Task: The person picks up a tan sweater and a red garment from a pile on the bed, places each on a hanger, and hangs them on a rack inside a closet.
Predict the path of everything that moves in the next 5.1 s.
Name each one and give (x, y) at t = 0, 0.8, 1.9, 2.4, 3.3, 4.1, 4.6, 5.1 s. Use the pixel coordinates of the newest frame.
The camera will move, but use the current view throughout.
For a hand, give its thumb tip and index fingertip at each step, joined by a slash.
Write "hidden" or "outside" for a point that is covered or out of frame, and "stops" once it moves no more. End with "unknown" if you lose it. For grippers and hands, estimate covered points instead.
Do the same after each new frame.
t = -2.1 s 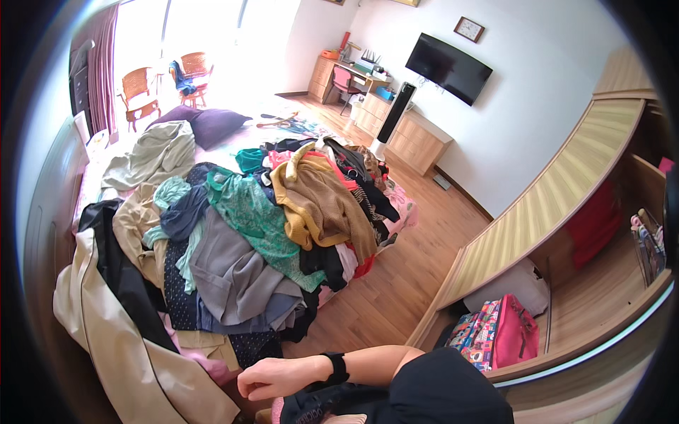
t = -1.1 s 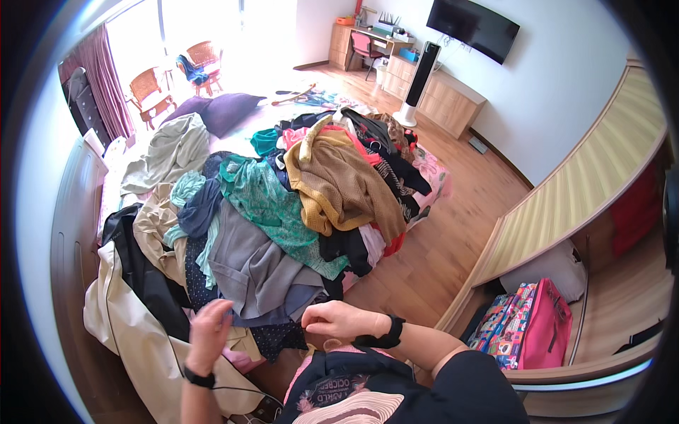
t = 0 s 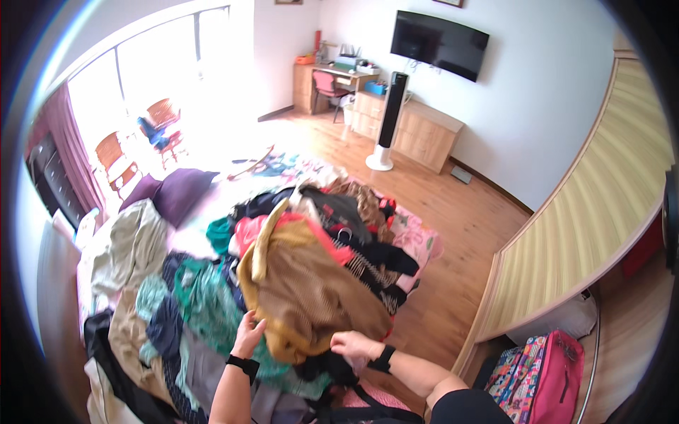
tan knit sweater: (306, 291) (302, 290) (255, 298) (288, 331) (286, 377) (342, 364) (335, 341) (332, 305)
padded floral hanger: (266, 235) (254, 238) (246, 214) (275, 353) (304, 335) (333, 345) (337, 284) (377, 248)
left hand: (265, 320)/(257, 311) (246, 289)/(241, 287) (171, 310)/(165, 284) (245, 367)/(239, 351) (225, 339)/(220, 319) (293, 321)/(291, 288) (289, 305)/(286, 285) (234, 242)/(233, 232)
right hand: (331, 349)/(332, 346) (339, 324)/(338, 324) (306, 285)/(304, 266) (308, 358)/(296, 338) (328, 353)/(319, 328) (359, 349)/(335, 325) (377, 310)/(363, 281) (417, 263)/(412, 238)

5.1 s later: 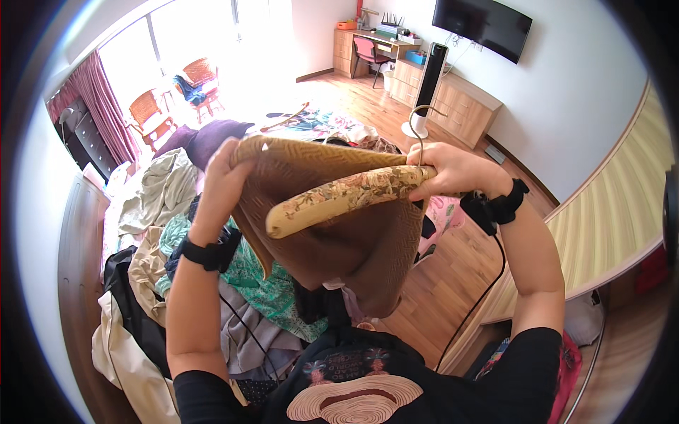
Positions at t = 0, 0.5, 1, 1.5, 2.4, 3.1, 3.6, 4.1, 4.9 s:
tan knit sweater: (334, 233) (339, 187) (340, 216) (311, 206) (321, 248) (380, 237) (473, 278) (487, 316) (560, 304)
padded floral hanger: (382, 185) (399, 133) (395, 155) (379, 120) (280, 212) (268, 184) (444, 222) (507, 288) (592, 282)
left hand: (253, 162)/(255, 155) (353, 249)/(340, 235) (333, 201)/(321, 162) (273, 155)/(258, 121) (196, 257)/(191, 236) (246, 238)/(229, 206) (367, 243)/(386, 192) (507, 275)/(518, 261) (531, 275)/(536, 251)
right hand: (413, 199)/(414, 177) (398, 147)/(409, 127) (385, 166)/(391, 138) (390, 232)/(403, 204) (385, 151)/(389, 144) (447, 214)/(460, 174) (524, 241)/(536, 229) (548, 299)/(559, 293) (601, 303)/(616, 292)

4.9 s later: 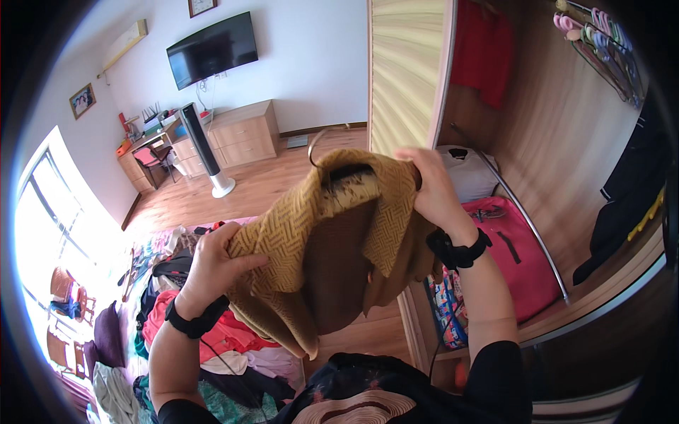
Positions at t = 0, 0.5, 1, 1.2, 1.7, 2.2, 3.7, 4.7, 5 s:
tan knit sweater: (329, 249) (386, 197) (424, 114) (440, 76) (448, 74) (481, 52) (495, 28) (488, 26) (488, 26)
padded floral hanger: (348, 191) (406, 154) (466, 71) (480, 31) (489, 11) (506, 11) (491, 7) hidden hidden
left hand: (262, 265)/(253, 241) (326, 218)/(306, 209) (388, 133)/(385, 118) (411, 98)/(408, 81) (378, 135)/(384, 112) (379, 141)/(382, 134) (365, 165)/(366, 165) stops
right hand: (401, 184)/(402, 157) (343, 215)/(363, 182) (390, 107)/(415, 91) (411, 67)/(436, 55) (463, 30)/(464, 29) (487, 14)/(489, 14) outside outside (456, 1)/outside

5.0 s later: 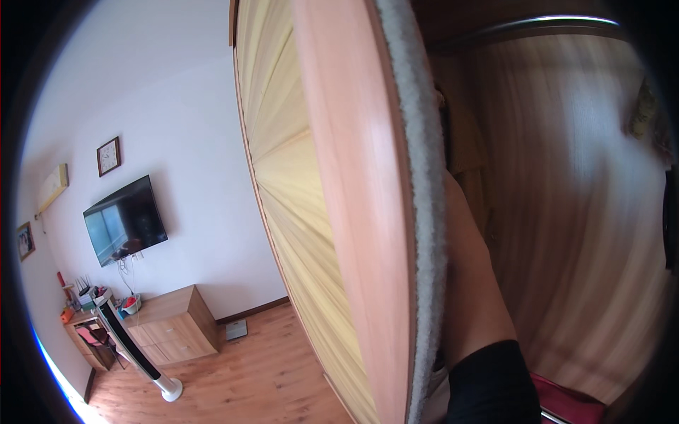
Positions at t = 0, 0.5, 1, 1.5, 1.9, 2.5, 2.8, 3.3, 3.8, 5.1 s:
right hand: (368, 106)/(356, 93) (448, 234)/(443, 222) outside unknown

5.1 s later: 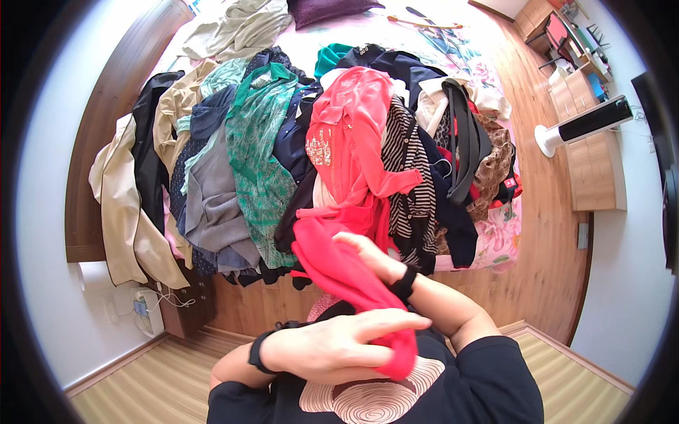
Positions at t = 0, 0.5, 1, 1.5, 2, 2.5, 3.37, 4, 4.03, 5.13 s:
red garment: (350, 276) (444, 230) (517, 182) (365, 138) (302, 145) (334, 162) (318, 219) (341, 216) (340, 219) (329, 219)
black wide hanger: (465, 140) (465, 140) (465, 140) (465, 140) (465, 140) (465, 140) (465, 140) (465, 140) (465, 140) (451, 134)
left hand: (385, 378)/(396, 363) (316, 208)/(327, 188) (430, 258)/(460, 213) (188, 116)/(201, 95) (265, 50)/(265, 36) (228, 134)/(232, 115) (308, 300)/(312, 290) (323, 219)/(322, 220) (322, 219)/(320, 219) (326, 208)/(321, 204)
right hand: (336, 252)/(327, 243) (504, 228)/(506, 231) (632, 187)/(654, 178) (525, 125)/(511, 85) (321, 166)/(352, 130) (428, 109)/(411, 106) (408, 219)/(402, 226) (414, 190)/(417, 188) (423, 185)/(426, 183) (457, 152)/(456, 152)

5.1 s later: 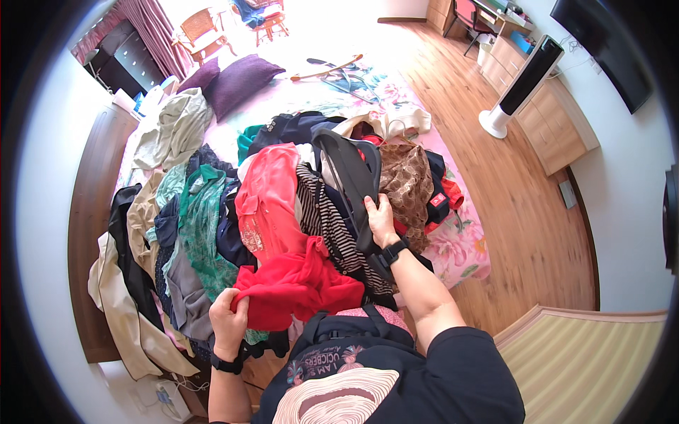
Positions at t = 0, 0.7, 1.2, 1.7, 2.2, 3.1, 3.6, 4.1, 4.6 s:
red garment: (295, 288) (276, 303) (278, 306) (274, 304) (230, 287) (240, 318) (291, 312) (317, 339) (348, 312)
black wide hanger: (353, 182) (301, 260) (292, 269) (305, 279) (268, 347) (290, 373) (335, 379) (394, 387) (423, 379)
left hand: (244, 297)/(240, 295) (217, 263)/(216, 244) (238, 262)/(237, 264) (206, 280)/(206, 271) (194, 243)/(194, 243) (201, 288)/(196, 276) (249, 260)/(241, 258) (329, 299)/(322, 269) (318, 277)/(324, 265)
right hand: (365, 196)/(369, 195) (403, 249)/(398, 230) (359, 224)/(358, 205) (368, 248)/(365, 235) (295, 320)/(285, 311) (335, 312)/(327, 296) (390, 329)/(383, 300) (456, 349)/(445, 321) (491, 340)/(480, 318)

